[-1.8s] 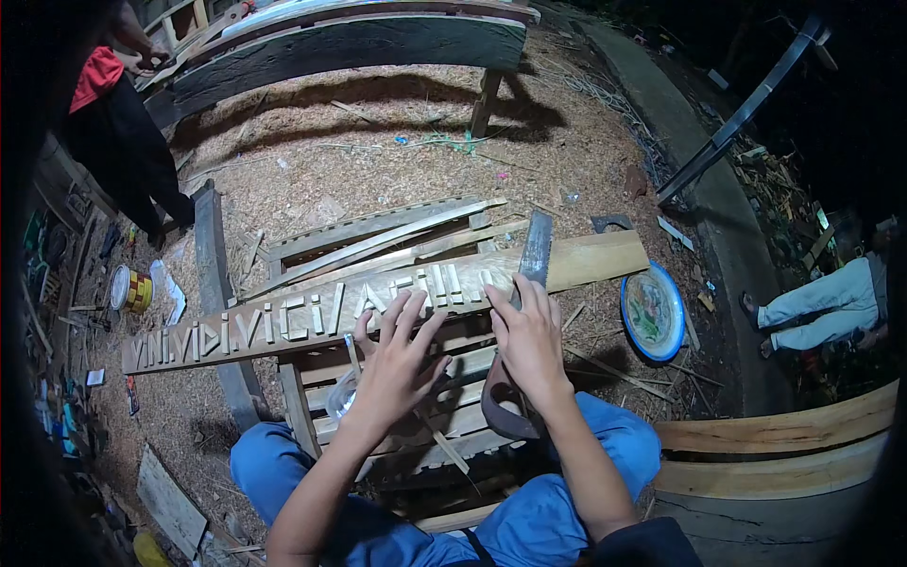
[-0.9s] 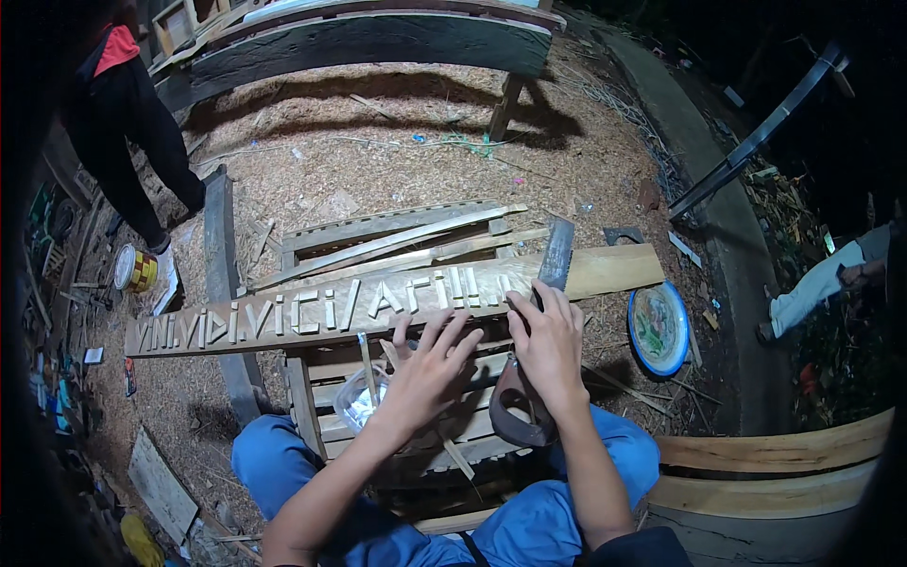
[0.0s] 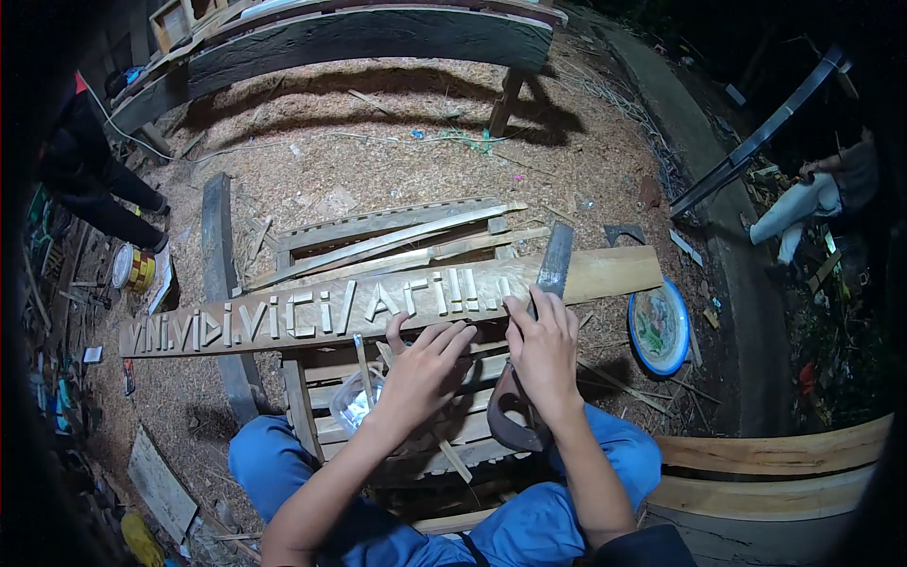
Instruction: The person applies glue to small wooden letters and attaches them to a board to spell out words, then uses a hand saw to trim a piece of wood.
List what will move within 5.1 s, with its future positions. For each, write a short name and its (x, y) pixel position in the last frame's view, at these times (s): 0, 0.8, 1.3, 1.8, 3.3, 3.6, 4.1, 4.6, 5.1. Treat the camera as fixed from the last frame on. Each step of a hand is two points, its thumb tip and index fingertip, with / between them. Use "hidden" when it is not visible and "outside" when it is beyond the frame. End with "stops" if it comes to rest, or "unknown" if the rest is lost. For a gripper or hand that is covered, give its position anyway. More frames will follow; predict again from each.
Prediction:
left hand: (456, 374)/(473, 327) (464, 367)/(470, 328) (467, 366)/(476, 326) (467, 364)/(473, 331) (468, 355)/(470, 319) (470, 356)/(471, 322) (468, 356)/(471, 321) (443, 361)/(446, 322) (329, 382)/(324, 350)
right hand: (511, 325)/(513, 297) (509, 310)/(510, 282) (507, 314)/(509, 283) (508, 312)/(514, 289) (515, 314)/(508, 287) (516, 314)/(509, 288) (513, 317)/(508, 289) (478, 321)/(480, 285) (405, 385)/(384, 357)

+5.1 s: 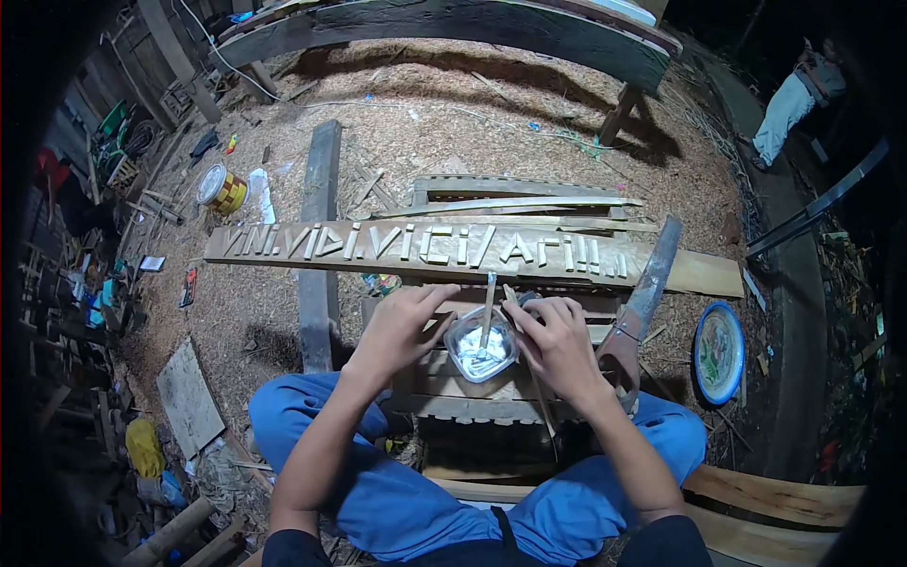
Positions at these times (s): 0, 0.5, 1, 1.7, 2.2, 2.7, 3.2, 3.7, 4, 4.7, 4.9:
dark sanding block: (527, 301) (527, 301) (557, 316) (592, 297) (568, 303) (548, 303) (547, 305) (558, 289) (556, 283) (557, 289) (555, 291)
left hand: (449, 314)/(453, 282) (469, 326)/(484, 296) (494, 322)/(502, 295) (518, 321)/(535, 278) (520, 307)/(536, 289) (501, 312)/(526, 307) (500, 308)/(505, 300) (514, 301)/(512, 298) (516, 303)/(520, 283) (520, 320)/(544, 298) (520, 320)/(545, 301)
right hand: (519, 332)/(510, 300) (542, 329)/(546, 291) (563, 319)/(571, 286) (586, 303)/(590, 262) (584, 297)/(571, 267) (537, 315)/(537, 282) (525, 321)/(528, 295) (544, 309)/(551, 297) (548, 305)/(550, 293) (552, 313)/(553, 303) (551, 321)/(556, 311)

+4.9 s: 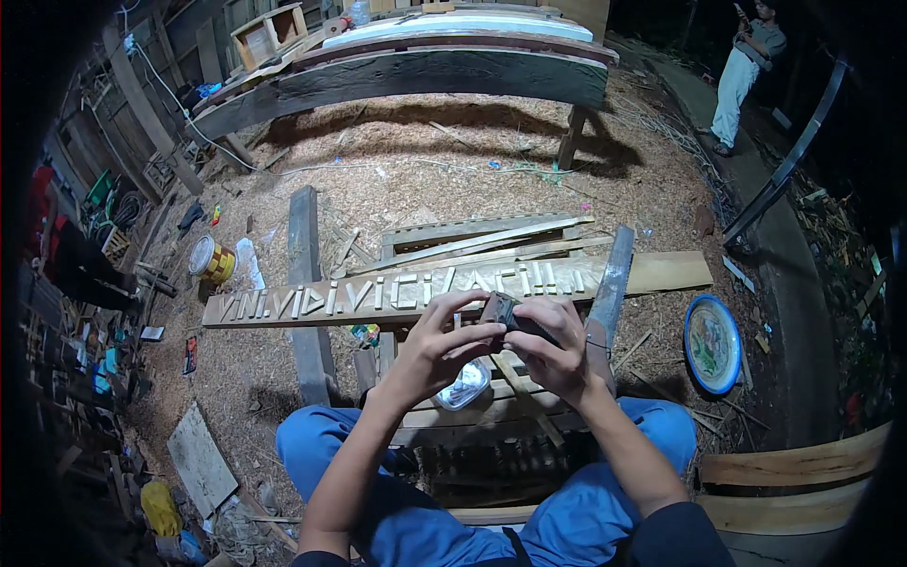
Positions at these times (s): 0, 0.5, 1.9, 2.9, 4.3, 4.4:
dark sanding block: (509, 315) (498, 322) (498, 325) (504, 349) stops
thin wooden strip: (520, 388) (520, 388) (520, 388) (501, 373) (520, 323) (523, 327)
left hand: (484, 347)/(501, 325) (488, 354)/(496, 307) (501, 354)/(480, 290) (473, 352)/(479, 319) (499, 364)/(490, 324) (498, 361)/(488, 321)
right hand: (510, 342)/(511, 332) (509, 338)/(511, 327) (522, 328)/(530, 324) (502, 371)/(517, 355) (512, 342)/(511, 323) (513, 345)/(511, 326)

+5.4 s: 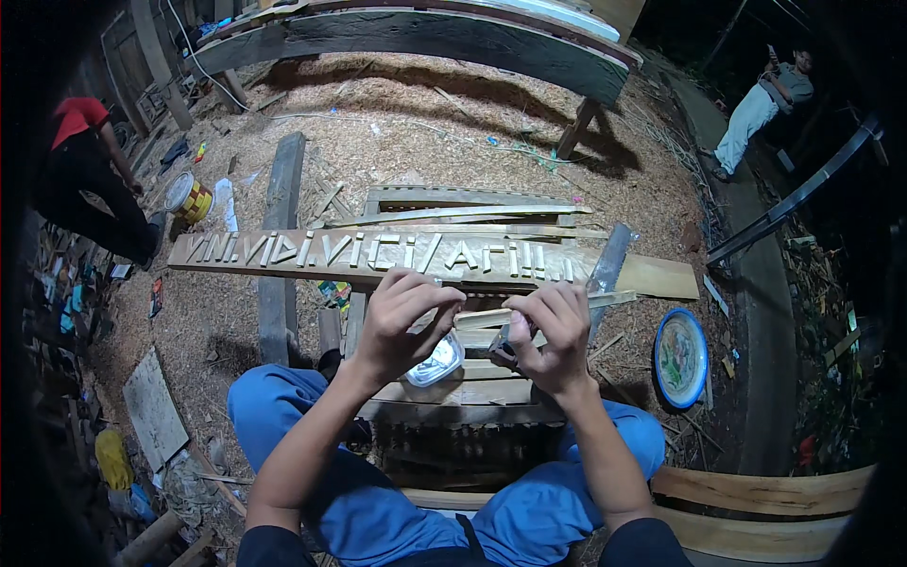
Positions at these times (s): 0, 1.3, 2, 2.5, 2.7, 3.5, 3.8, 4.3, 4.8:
thin wooden strip: (546, 309) (550, 318) (571, 316) (581, 318) (584, 318) (575, 305) (567, 297) (553, 296) (554, 298)
left hand: (450, 303)/(461, 295) (450, 315)/(453, 308) (458, 318)/(460, 307) (487, 372)/(484, 359) (491, 366)/(492, 352) (459, 323)/(480, 305) (448, 304)/(464, 294) (444, 296)/(434, 289) (445, 297)/(434, 290)
right hand: (516, 312)/(517, 303) (527, 323)/(530, 315) (550, 320)/(553, 314) (562, 320)/(563, 311) (564, 321)/(565, 311) (554, 303)/(557, 299) (541, 291)/(545, 293) (525, 290)/(528, 290) (525, 291)/(528, 291)

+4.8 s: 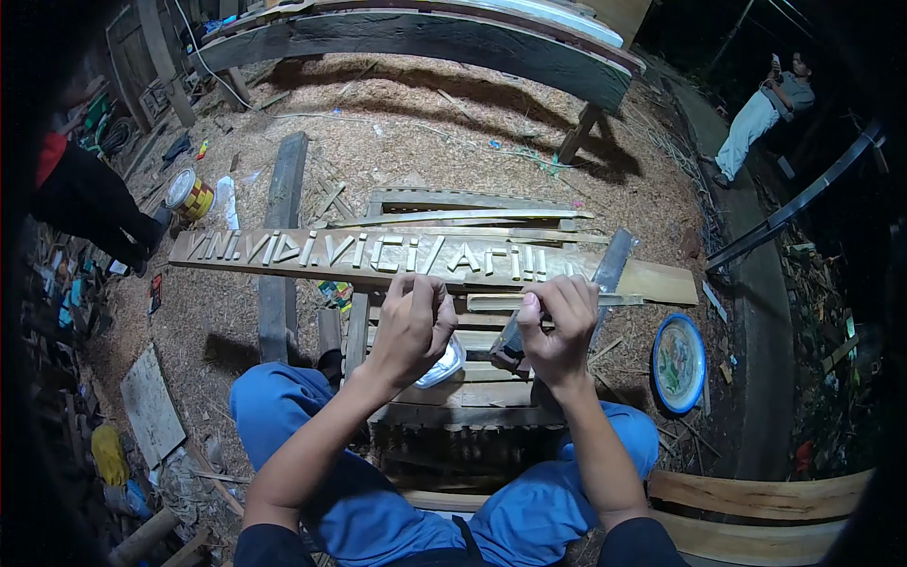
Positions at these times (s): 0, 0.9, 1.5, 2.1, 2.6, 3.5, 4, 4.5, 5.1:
thin wooden strip: (556, 302) (555, 301) hidden hidden (558, 301) (540, 311) (529, 318) stops
left hand: (447, 300)/(437, 292) (451, 301)/(440, 293) (454, 307)/(447, 303) (464, 314)/(468, 309) (467, 316)/(472, 312) (477, 322)/(481, 311) (481, 319)/(475, 317) (476, 325)/(471, 323) (476, 323)/(468, 322)

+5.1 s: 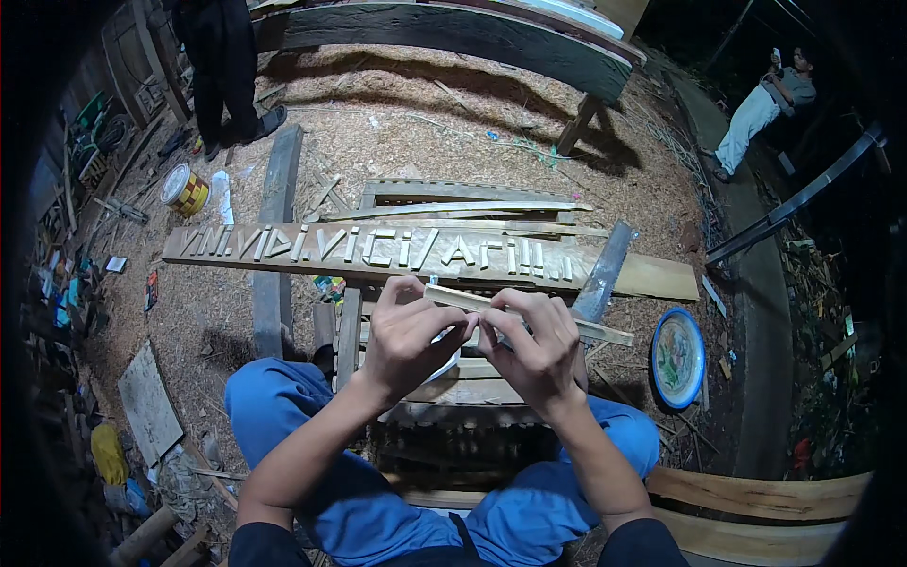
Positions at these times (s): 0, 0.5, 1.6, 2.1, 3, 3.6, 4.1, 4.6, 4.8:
thin wooden strip: (527, 315) (533, 305) (527, 312) (521, 313) (436, 347) (456, 364) (461, 378) stops
left hand: (470, 319)/(461, 319) (475, 320)/(462, 322) (473, 323)/(480, 311) (472, 366)/(473, 357) (439, 298)/(444, 293) (483, 327)/(496, 303) (514, 340)/(512, 324) stops
right hand: (486, 325)/(490, 313) (495, 317)/(505, 304) (496, 322)/(499, 309) (518, 326)/(506, 295) (466, 317)/(481, 313) (531, 356)/(549, 309) (529, 377)/(545, 314) (564, 357)/(588, 305) (557, 355)/(586, 303)

